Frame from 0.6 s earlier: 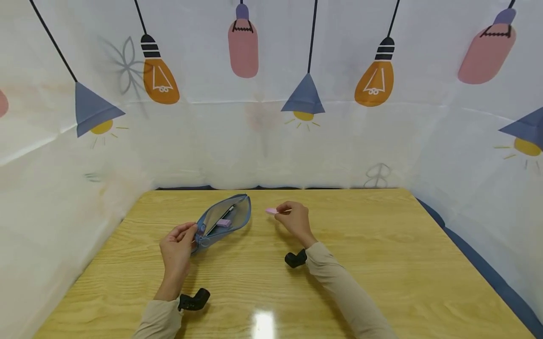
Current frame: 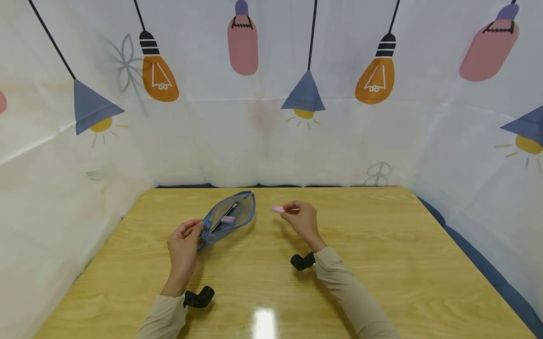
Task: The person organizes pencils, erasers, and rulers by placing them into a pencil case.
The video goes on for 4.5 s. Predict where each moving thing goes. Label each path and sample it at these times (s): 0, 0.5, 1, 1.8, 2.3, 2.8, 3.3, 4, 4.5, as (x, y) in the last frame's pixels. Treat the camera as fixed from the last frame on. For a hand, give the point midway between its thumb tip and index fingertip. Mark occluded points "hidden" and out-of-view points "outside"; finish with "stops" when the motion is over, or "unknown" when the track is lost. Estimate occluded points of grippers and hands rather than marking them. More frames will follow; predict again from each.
blue mesh pencil case: (228, 218) (238, 218) (247, 219) (253, 222) stops
pink eraser: (277, 209) (279, 206) (277, 207) (271, 214) (265, 218) (257, 219) (250, 223) (247, 226) (245, 230)
left hand: (199, 222) (208, 221) (217, 222) (224, 223) stops
right hand: (282, 213) (284, 210) (283, 212) (277, 218) (270, 221) (262, 223) (253, 226) (249, 229) (249, 233)

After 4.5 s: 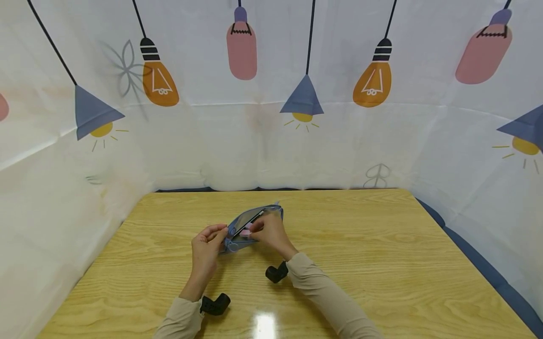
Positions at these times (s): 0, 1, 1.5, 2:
right hand: (249, 236) (253, 233) (276, 228) (312, 222)

